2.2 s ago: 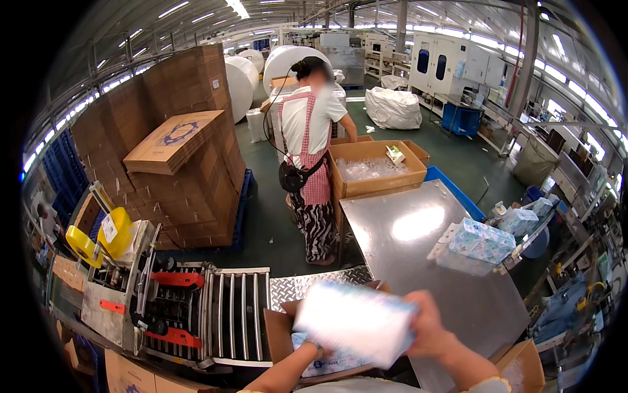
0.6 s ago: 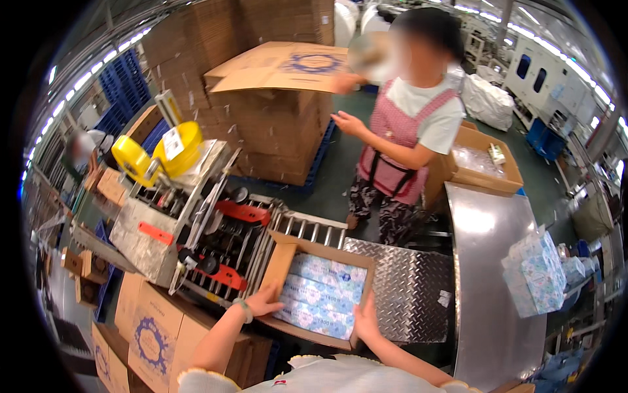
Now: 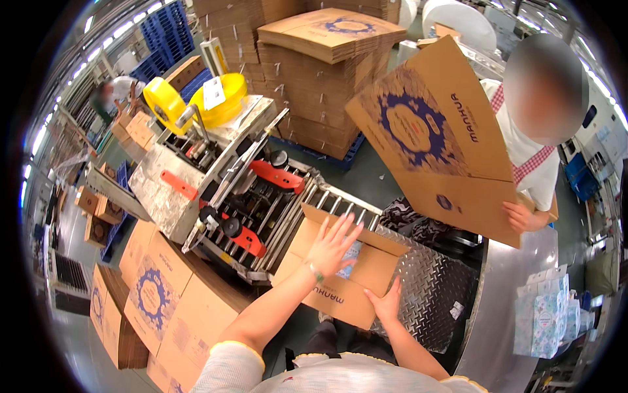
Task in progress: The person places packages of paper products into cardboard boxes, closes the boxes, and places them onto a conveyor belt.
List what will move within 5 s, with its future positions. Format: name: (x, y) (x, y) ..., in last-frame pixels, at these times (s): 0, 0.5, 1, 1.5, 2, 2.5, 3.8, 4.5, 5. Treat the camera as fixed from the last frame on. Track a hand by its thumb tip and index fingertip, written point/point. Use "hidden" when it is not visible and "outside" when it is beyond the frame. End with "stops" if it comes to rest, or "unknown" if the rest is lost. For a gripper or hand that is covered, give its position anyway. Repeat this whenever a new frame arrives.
printed cardboard box: (339, 267) (330, 271) (288, 213) (253, 202) (236, 209) (236, 209) hidden hidden hidden
printed cardboard box: (185, 309) (185, 309) (185, 309) (185, 309) (161, 320) (108, 340) (444, 347) (436, 340) (454, 352)
left hand: (349, 260)/(353, 224) (341, 284)/(336, 259) (302, 220)/(303, 203) (253, 283)/(247, 270) (233, 341)/(233, 329) (119, 392)/(119, 392) (359, 292)/(356, 265) (376, 367)/(404, 343) (406, 382)/(411, 357)
right hand: (367, 292)/(396, 275) (368, 295)/(360, 299) (338, 236)/(332, 239) (295, 207)/(298, 217) (324, 301)/(324, 301) (386, 326)/(384, 324) (415, 368)/(416, 370) (414, 362)/(410, 342) (436, 355)/(433, 331)

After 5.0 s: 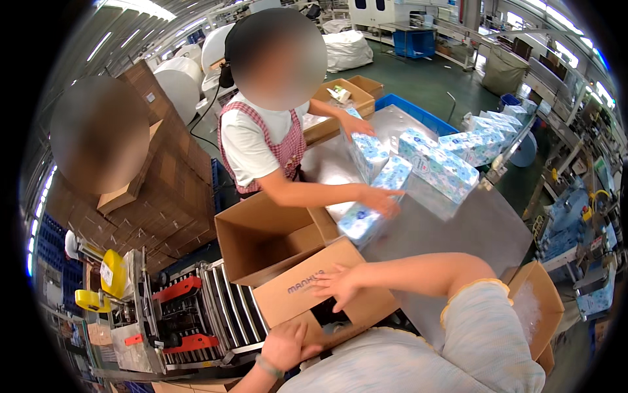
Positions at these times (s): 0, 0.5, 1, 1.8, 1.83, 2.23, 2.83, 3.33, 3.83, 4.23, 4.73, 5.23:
printed cardboard box: (324, 298) (271, 331) (328, 291) (320, 290) stops
blue floral tissue pack: (439, 165) (439, 165) (439, 165) (436, 152) (437, 153) (457, 209) (336, 254) (359, 316) (345, 318) (351, 308) stops
blue floral tissue pack: (471, 145) (471, 145) (471, 145) (471, 145) (471, 145) (483, 152) (447, 215) (309, 291) (337, 297) stops
left hand: (319, 348)/(301, 328) (205, 340)/(217, 337) (281, 308)/(284, 300) (321, 261)/(322, 246) (338, 254)/(340, 238) (418, 251)/(429, 229) (311, 302)/(302, 277) (343, 329)/(342, 306) (333, 337)/(328, 328) (345, 313)/(342, 304) (338, 319)/(336, 312) (331, 327)/(333, 319)
right hand: (331, 308)/(313, 294) (325, 296)/(337, 289) (294, 330)/(298, 318) (432, 202)/(442, 172) (430, 208)/(438, 178) (482, 201)/(488, 167) (440, 250)/(444, 212) (339, 298)/(307, 283) (326, 300)/(317, 290) (504, 330)/(511, 336) (497, 349)/(496, 350) (500, 360)/(499, 360)

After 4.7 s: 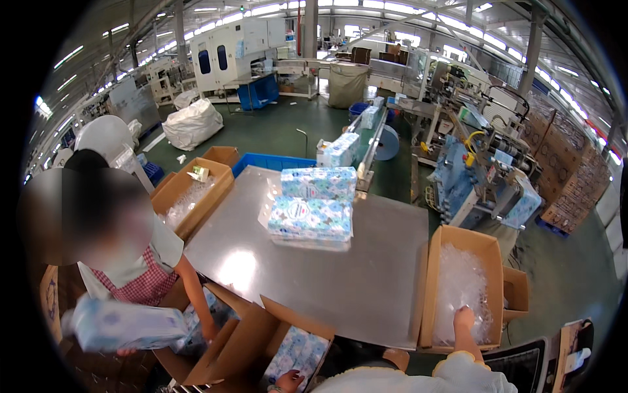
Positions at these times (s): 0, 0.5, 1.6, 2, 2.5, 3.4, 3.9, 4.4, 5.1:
small clear plastic piece: hidden (483, 307) (403, 323) (321, 348) (309, 366) (290, 362) hidden hidden hidden
left hand: (304, 376)/(298, 371) (304, 386)/(299, 378) (328, 371)/(332, 361) (314, 356)/(316, 349) (301, 362)/(301, 363) (297, 372)/(291, 369) (315, 373)/(315, 372) (322, 373)/(324, 373) (303, 354)/(301, 352)
right hand: (460, 310)/(461, 311) (471, 315)/(470, 315) (409, 317)/(410, 316) (322, 339)/(324, 341) (471, 284)/(472, 289) (290, 355)/(289, 354) (300, 328)/(295, 320) (338, 252)/(336, 248) (303, 219)/(309, 193)

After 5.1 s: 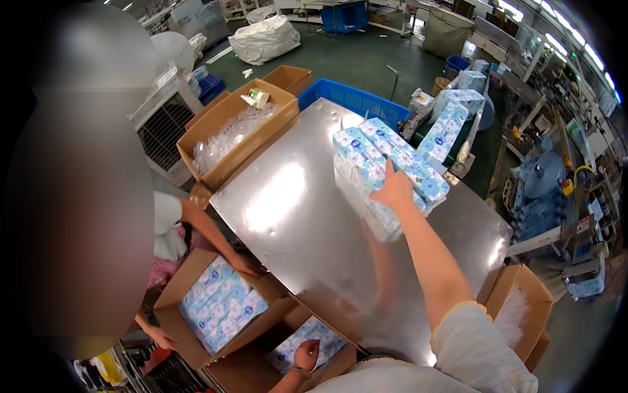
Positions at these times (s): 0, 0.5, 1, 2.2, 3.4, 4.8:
blue floral tissue pack: (373, 172) (357, 286) (223, 344) (318, 370) hidden hidden
blue floral tissue pack: (404, 159) (386, 177) (379, 276) (266, 346) hidden hidden
blue floral tissue pack: (444, 133) (444, 133) (444, 133) (444, 133) (398, 304) outside
blue floral tissue pack: (459, 101) (459, 101) (459, 101) (459, 101) (387, 160) outside
left hand: (318, 348)/(318, 344) (343, 299)/(354, 270) (261, 392)/(231, 371) (303, 360)/(293, 345) (361, 306)/(374, 280) (306, 370)/(282, 350)
right hand: (372, 198)/(389, 164) (368, 212)/(382, 172) (407, 294)/(407, 248) (297, 340)/(294, 337) (410, 186)/(421, 157) (288, 356)/(256, 359)

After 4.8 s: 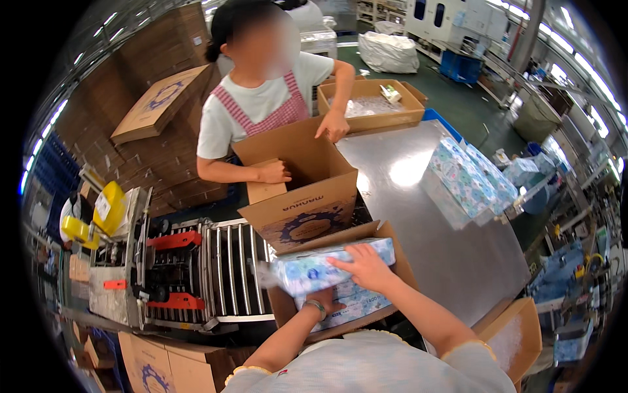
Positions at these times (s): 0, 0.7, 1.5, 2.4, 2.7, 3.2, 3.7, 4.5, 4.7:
printed cardboard box: (339, 283) (342, 284) (232, 293) (222, 295) (192, 271) (159, 263) (150, 275) (150, 275) hidden
blue floral tissue pack: (341, 293) (342, 283) (223, 297) hidden hidden hidden hidden hidden hidden
blue floral tissue pack: (334, 265) (333, 260) (225, 275) hidden hidden hidden hidden hidden hidden
printed cardboard box: (167, 366) (167, 366) (167, 366) (167, 366) (167, 366) (167, 366) (170, 392) (193, 387) (227, 330)
left hand: (342, 307)/(332, 279) (294, 293)/(280, 277) (242, 332)/(229, 305) (246, 300)/(230, 287) (219, 272)/(209, 259) (190, 287)/(178, 279) (223, 381)/(214, 371) unknown
right hand: (357, 272)/(338, 256) (385, 255)/(385, 237) (268, 309)/(268, 283) (278, 297)/(280, 304) (247, 270)/(245, 280) (208, 244)/(221, 247) (231, 295)/(238, 302) (308, 328)/(290, 297) (336, 302)/(341, 291)

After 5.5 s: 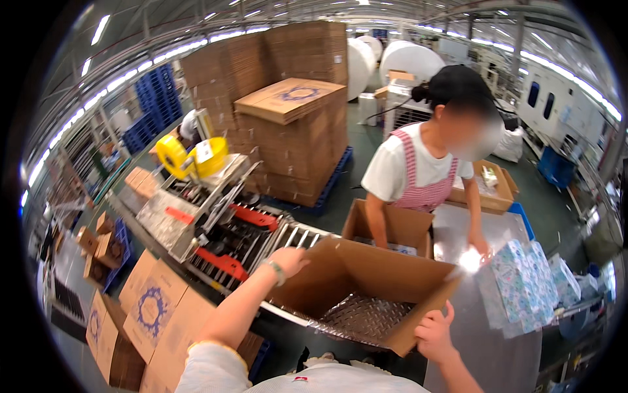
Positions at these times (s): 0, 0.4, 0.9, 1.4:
printed cardboard box: (365, 295) (388, 309) (390, 312) (346, 301)
left hand: (309, 260)/(302, 259) (366, 344)/(366, 333) unknown
right hand: (421, 334)/(422, 336) (405, 347)/(402, 345) (414, 299)/(407, 285) (410, 285)/(412, 279)

